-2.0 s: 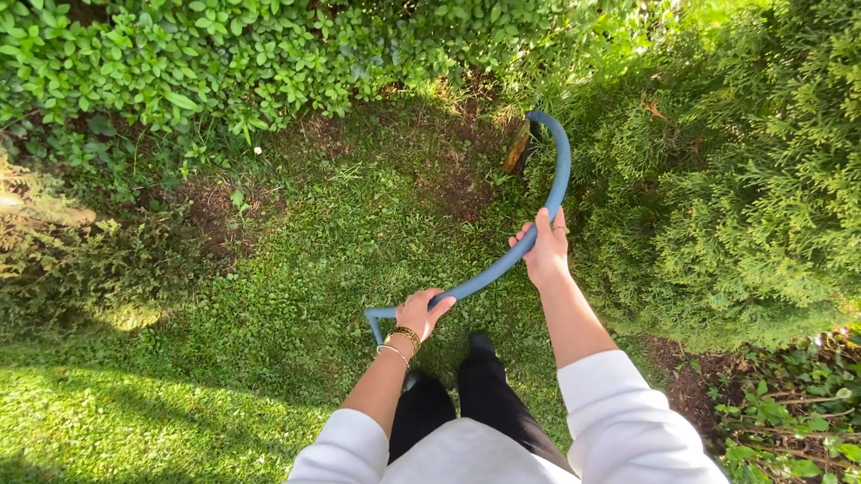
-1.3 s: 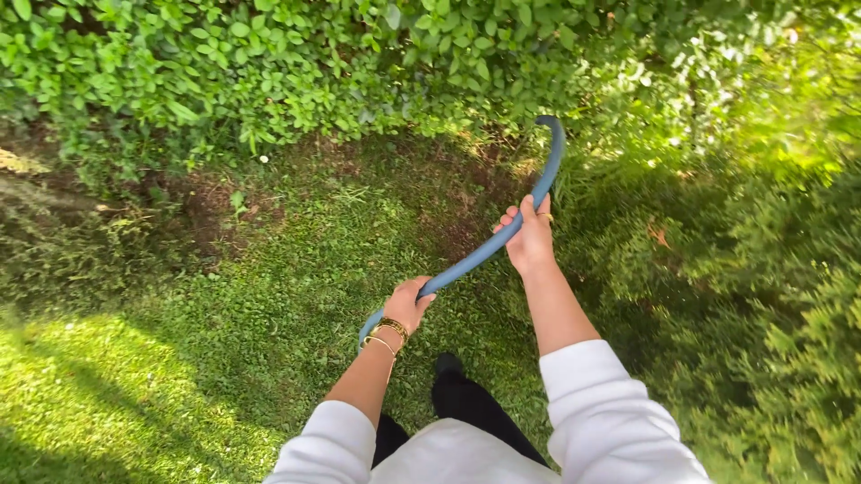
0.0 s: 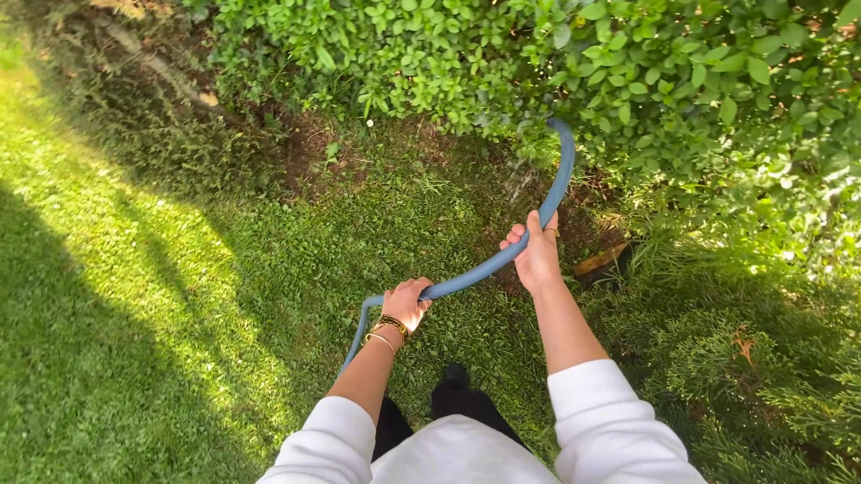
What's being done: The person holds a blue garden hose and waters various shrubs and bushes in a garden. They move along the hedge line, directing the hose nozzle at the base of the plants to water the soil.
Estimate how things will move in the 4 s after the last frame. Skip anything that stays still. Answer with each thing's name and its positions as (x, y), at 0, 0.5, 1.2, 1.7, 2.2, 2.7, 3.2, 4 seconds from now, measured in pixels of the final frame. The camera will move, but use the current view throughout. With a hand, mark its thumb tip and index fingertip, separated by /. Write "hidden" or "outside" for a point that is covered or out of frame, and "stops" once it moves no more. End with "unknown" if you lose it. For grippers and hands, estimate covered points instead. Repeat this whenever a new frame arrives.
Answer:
blue garden hose: (484, 270) (452, 276) (358, 226) (381, 197) (369, 105) (313, 193) (307, 194) (376, 195)
left hand: (429, 302)/(432, 287) (404, 307)/(406, 298) (302, 295)/(305, 285) (260, 192)/(261, 215) (275, 22)/(263, 49) (225, 186)/(221, 179) (298, 215)/(292, 201) (393, 196)/(392, 199)
right hand: (532, 213)/(548, 205) (484, 217)/(511, 206) (374, 111)/(400, 90) (499, 98)/(513, 89) (563, 106)/(570, 96) (382, 100)/(404, 89) (335, 118)/(365, 108) (387, 143)/(415, 133)

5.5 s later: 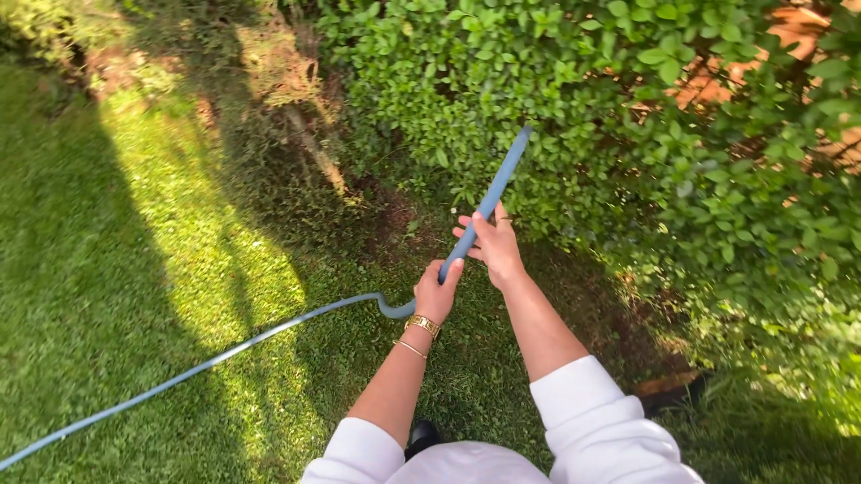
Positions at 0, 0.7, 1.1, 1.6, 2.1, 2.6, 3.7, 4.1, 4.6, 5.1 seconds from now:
blue garden hose: (453, 257) (398, 232) (350, 203) (327, 189) (357, 247) (352, 236) (424, 237) (409, 231) (391, 213) (395, 199)
left hand: (462, 264)/(454, 271) (410, 234)/(409, 243) (364, 212)/(367, 225) (334, 219)/(339, 226) (359, 260)/(360, 252) (364, 262)/(366, 253) (437, 269)/(427, 282) (425, 265)/(415, 259) (400, 247)/(392, 239) (400, 231)/(393, 222)
right hand: (474, 214)/(495, 204) (405, 192)/(428, 175) (343, 174)/(371, 157) (300, 184)/(337, 162) (339, 173)/(360, 162) (335, 153)/(338, 153) (394, 160)/(396, 158) (371, 153)/(372, 153) (358, 131)/(367, 130) (362, 110)/(374, 117)

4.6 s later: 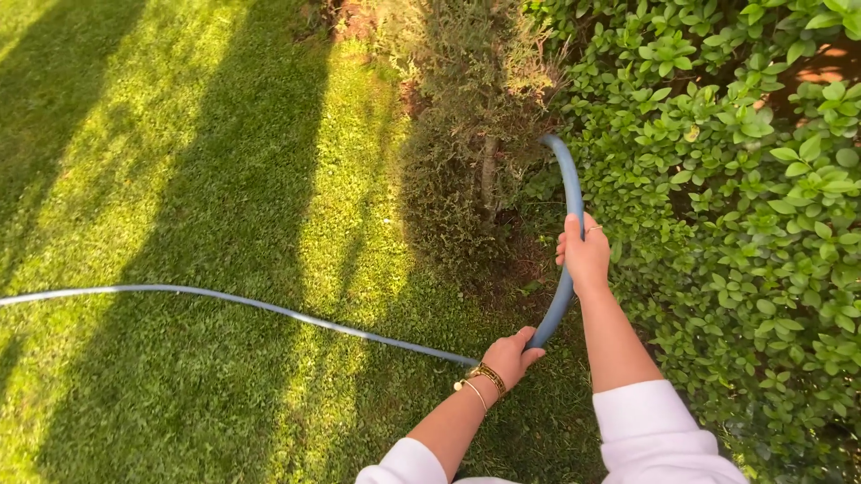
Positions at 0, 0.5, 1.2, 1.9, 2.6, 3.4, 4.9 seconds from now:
blue garden hose: (554, 313) (564, 299) (606, 311) (597, 312) (593, 305) stops
left hand: (542, 351)/(535, 332) (551, 333)/(544, 315) (580, 332)/(577, 325) (559, 291)/(564, 287) (580, 265)/(579, 245) (581, 259)/(583, 243) (602, 314)/(590, 315)
right hand: (572, 218)/(578, 216) (585, 193)/(589, 201) (607, 216)/(610, 224) (585, 223)/(584, 230) (588, 226)/(575, 237) (598, 232)/(582, 253) (602, 249)/(586, 260)

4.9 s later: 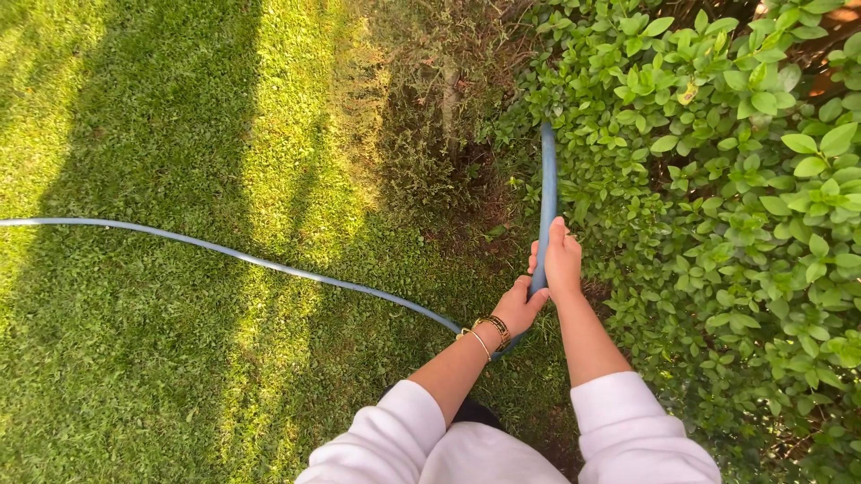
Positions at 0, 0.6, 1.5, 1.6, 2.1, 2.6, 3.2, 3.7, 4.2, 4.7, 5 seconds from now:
blue garden hose: (538, 280) (464, 279) (336, 286) (327, 272) (284, 190) (250, 147) (181, 99) (158, 70) (164, 1) outside outside
left hand: (548, 293)/(537, 289) (468, 295)/(466, 293) (347, 238)/(356, 241) (337, 221)/(344, 227) (295, 146)/(302, 158) (269, 101)/(278, 115) (211, 52)/(226, 68) (167, 14)/(192, 34) outside outside outside
right hand: (557, 220)/(539, 229) (477, 238)/(482, 233) (311, 301)/(338, 275) (304, 285)/(332, 260) (261, 201)/(281, 192) (215, 151)/(244, 149) (129, 88)/(175, 101) (125, 73)/(171, 85) (149, 21)/(180, 31) outside outside

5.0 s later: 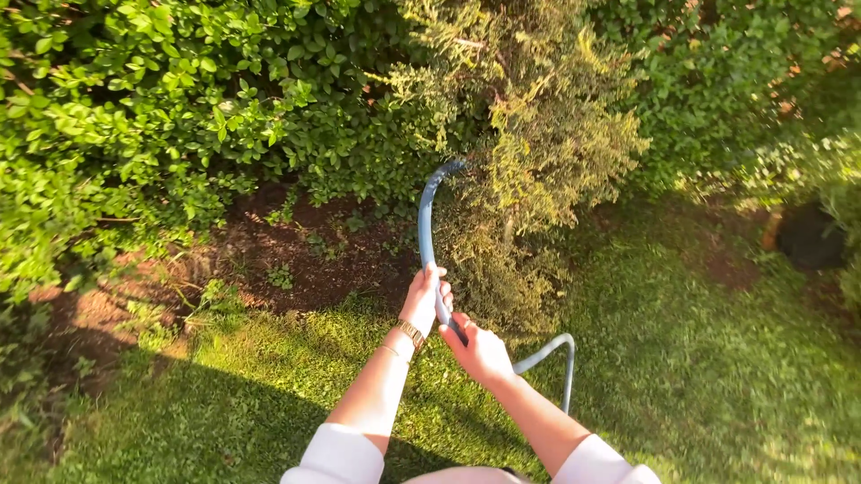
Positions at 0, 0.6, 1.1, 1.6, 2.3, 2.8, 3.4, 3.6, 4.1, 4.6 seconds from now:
blue garden hose: (445, 316) (348, 333) (308, 393) outside (240, 367) (253, 352) (309, 306) (327, 289) (342, 283) (339, 257)
left hand: (432, 262)/(445, 271) (354, 265)/(367, 284) (340, 328)/(347, 347) (272, 411)/(286, 421) (229, 381)/(243, 364) (264, 382)/(270, 364) (304, 333)/(315, 318) (317, 318)/(330, 302) (332, 309)/(344, 300) (327, 276)/(342, 247)
right hand: (439, 331)/(447, 319) (336, 347)/(356, 331) (281, 408)/(314, 390) outside/(237, 472) (258, 323)/(291, 316) (262, 296)/(289, 286) (329, 242)/(362, 240) (349, 226)/(383, 224) (359, 225)/(389, 226) (364, 199)/(396, 202)

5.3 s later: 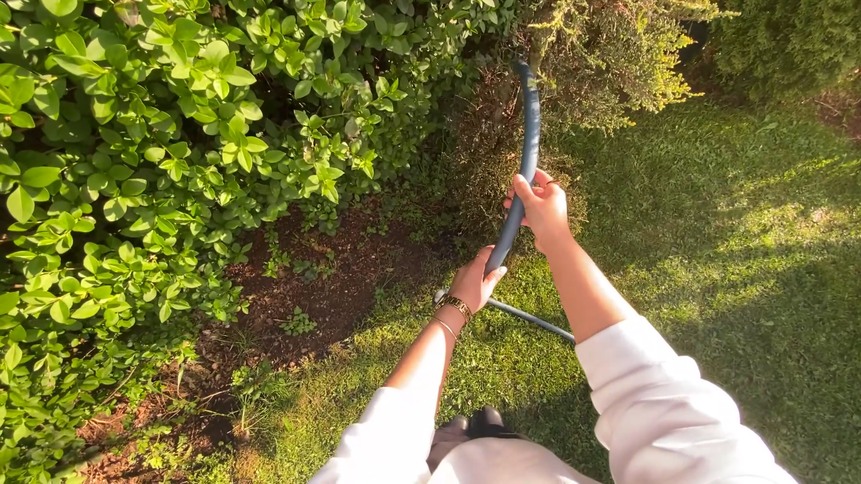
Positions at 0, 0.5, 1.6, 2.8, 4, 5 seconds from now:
blue garden hose: (506, 239) (515, 251) (542, 271) (509, 268) (522, 285) (538, 307)
left hand: (505, 268)/(498, 248) (516, 271)/(511, 256) (543, 295)/(537, 270) (520, 282)/(509, 259) (531, 299)/(525, 274) (547, 323)/(543, 301)
right hand: (516, 176)/(527, 171) (531, 199)/(543, 194) (560, 223)/(579, 209) (508, 236)/(529, 216) (524, 265)/(550, 247) (544, 287)/(569, 273)

